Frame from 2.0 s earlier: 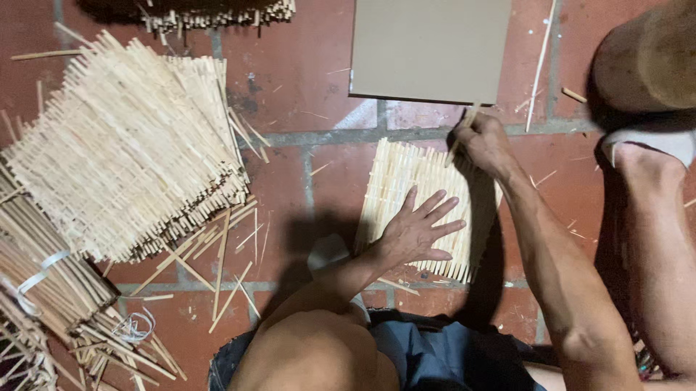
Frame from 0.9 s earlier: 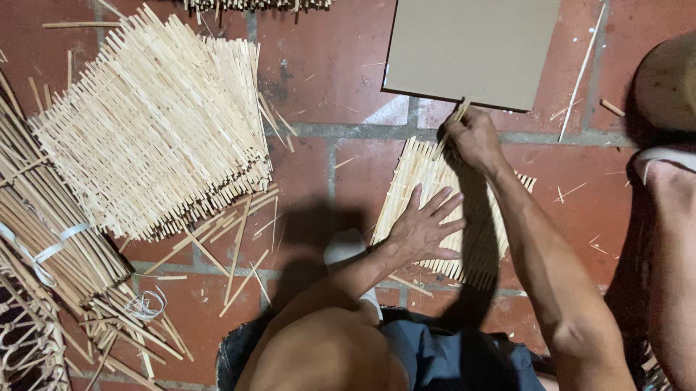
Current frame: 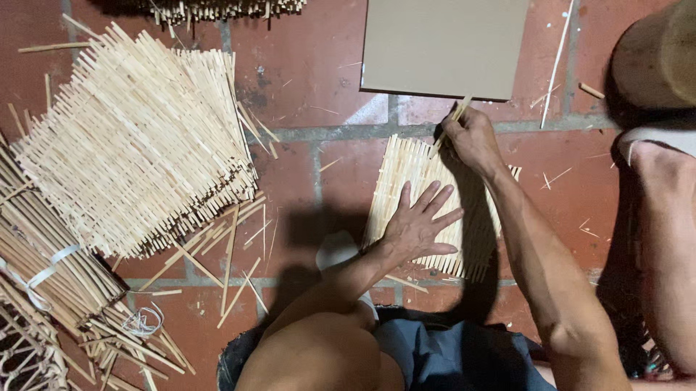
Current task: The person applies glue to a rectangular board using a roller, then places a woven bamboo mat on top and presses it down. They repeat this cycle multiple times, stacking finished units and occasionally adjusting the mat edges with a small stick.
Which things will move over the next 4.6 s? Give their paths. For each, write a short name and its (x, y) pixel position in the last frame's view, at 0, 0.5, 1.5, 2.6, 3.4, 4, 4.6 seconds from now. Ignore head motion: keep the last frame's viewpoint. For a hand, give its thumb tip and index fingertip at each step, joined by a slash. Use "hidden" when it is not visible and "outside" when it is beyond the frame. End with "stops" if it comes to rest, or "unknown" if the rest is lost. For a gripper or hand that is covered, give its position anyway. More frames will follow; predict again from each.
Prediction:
small flat bamboo stick: (450, 127) (429, 120) (514, 146) (485, 146) (521, 193) stops
left hand: (454, 254)/(460, 210) (449, 253)/(441, 221) (465, 265)/(481, 223) (465, 261)/(477, 219) (390, 234)/(379, 201) (386, 229)/(374, 197) (430, 211)/(432, 169)
right hand: (448, 120)/(446, 124) (434, 108)/(432, 106) (512, 139)/(507, 142) (482, 132)/(480, 142) outside outside outside

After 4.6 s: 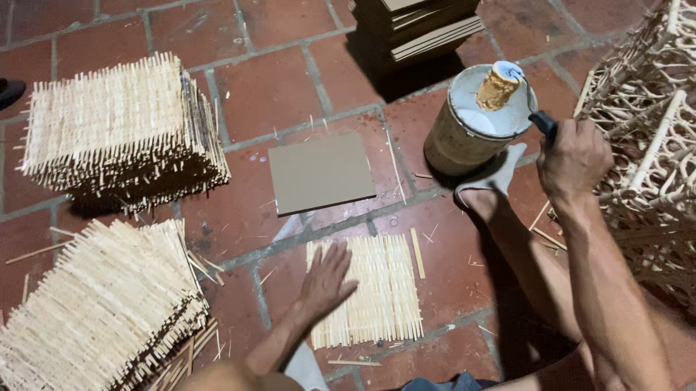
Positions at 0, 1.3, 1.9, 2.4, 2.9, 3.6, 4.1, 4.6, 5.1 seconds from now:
glue roller with black handle: (511, 92) (326, 151) (312, 171) (353, 143) (334, 138) (311, 144) (334, 160) (374, 168) (317, 185)
left hand: (356, 284)/(346, 252) (361, 256)/(350, 227) (362, 260)/(352, 232) stops
right hand: (553, 133)/(562, 145) (374, 165)/(375, 157) (352, 160)/(347, 147) (389, 129)/(389, 123) (364, 123)/(369, 120) (349, 128)/(347, 125) (368, 151)/(370, 145) (407, 163)/(407, 153) (356, 176)/(356, 172)

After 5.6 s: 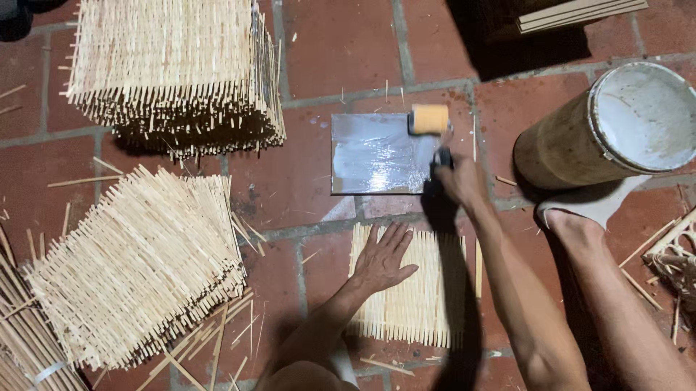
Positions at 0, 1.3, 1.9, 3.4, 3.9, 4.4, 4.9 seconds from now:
glue roller with black handle: (436, 127) (355, 177) (452, 166) outside (657, 153) (626, 148) (626, 148)
woven bamboo mat: (407, 286) (407, 286) (407, 286) (407, 286) (407, 286) (400, 270) (410, 275)
left hand: (415, 267)/(407, 230) (409, 264)/(406, 230) (415, 267)/(407, 230) (412, 268)/(404, 232) (350, 272)/(343, 251) (342, 261)/(333, 248) (341, 260)/(338, 252)
right hand: (440, 172)/(446, 163) (387, 204)/(390, 196) (502, 177)/(504, 164) (667, 206)/(666, 207) (619, 249)/(623, 246) (460, 254)/(462, 246) (463, 258)/(465, 252)

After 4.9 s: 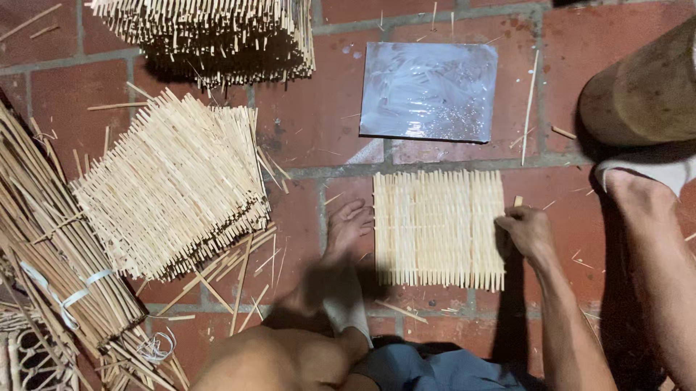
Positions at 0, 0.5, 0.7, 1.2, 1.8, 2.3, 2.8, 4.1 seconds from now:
rectangular brown board: (428, 91) (428, 91) (428, 91) (428, 92) (439, 58) (413, 199) (405, 211) (416, 205)
woven bamboo mat: (438, 229) (413, 212) stops
left hand: (367, 208)/(365, 200) (340, 185)/(340, 176) (340, 137)/(337, 131) (372, 67)/(374, 96) (338, 43)/(356, 67) (336, 208)/(340, 201) (346, 222)/(341, 209) (347, 225)/(350, 203)
right hand: (501, 218)/(504, 211) (480, 201)/(482, 196) (508, 149)/(509, 143) (494, 103)/(485, 97) (532, 90)/(516, 67) (497, 220)/(492, 195) (477, 232)/(475, 208) (485, 227)/(480, 201)

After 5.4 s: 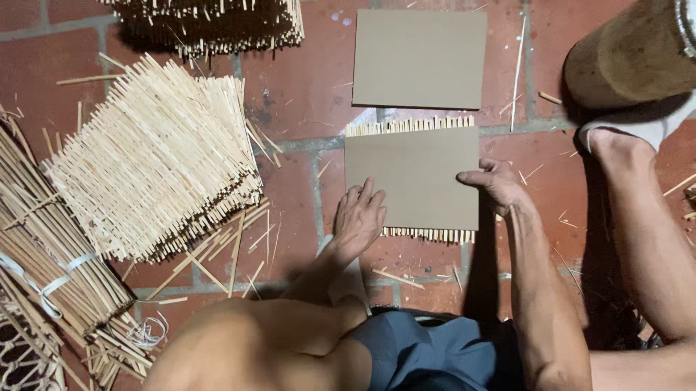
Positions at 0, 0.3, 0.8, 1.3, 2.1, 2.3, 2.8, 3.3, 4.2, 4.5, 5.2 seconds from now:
rectangular brown board: (412, 178) (400, 172) (406, 206) (397, 196) (413, 197) (420, 191) (466, 172) (456, 187) (429, 189) (427, 190) (441, 180)
woven bamboo mat: (412, 179) (399, 169) (402, 210) (397, 195) (418, 196) (427, 192) (476, 173) (460, 187) (435, 190) (434, 190) (448, 181)
left hand: (382, 210)/(382, 192) (366, 199)/(363, 186) (310, 212)/(341, 186) (326, 217)/(339, 200) (326, 209)/(340, 200) (335, 204)/(344, 189) (373, 175)/(383, 156) (353, 177)/(379, 173) (332, 181)/(352, 166) (334, 186)/(345, 174) (349, 192)/(356, 172)
right hand: (461, 177)/(461, 168) (443, 178)/(435, 168) (458, 232)/(458, 226) (460, 227)/(473, 201) (485, 222)/(501, 204) (500, 220)/(517, 202) (539, 204)/(565, 184) (548, 220)/(545, 214) (526, 219)/(517, 208) (514, 226)/(515, 212) (510, 208)/(516, 197)

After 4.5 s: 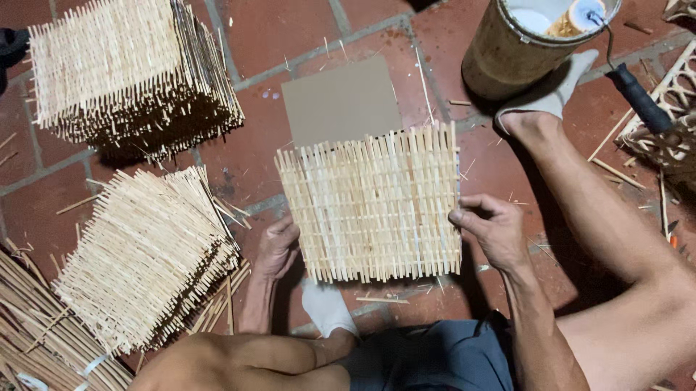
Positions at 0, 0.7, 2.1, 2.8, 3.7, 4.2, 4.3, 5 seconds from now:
rectangular brown board: (375, 206) (382, 195) (372, 188) (404, 202) (388, 199) (388, 198) (385, 197) (388, 205)
woven bamboo mat: (373, 205) (385, 194) (375, 186) (406, 201) (394, 207) (393, 202) (387, 199) (389, 204)
left hand: (296, 227)/(306, 214) (301, 227)/(304, 209) (309, 209)/(312, 192) (346, 243)/(353, 223) (329, 225)/(335, 213) (331, 227)/(335, 214) (329, 225)/(333, 212) (335, 214)/(339, 200)
right hand: (456, 216)/(455, 203) (456, 202)/(459, 190) (444, 193)/(446, 187) (467, 168)/(470, 158) (442, 183)/(437, 175) (445, 184)/(442, 180) (448, 188)/(446, 182) (455, 198)/(452, 191)

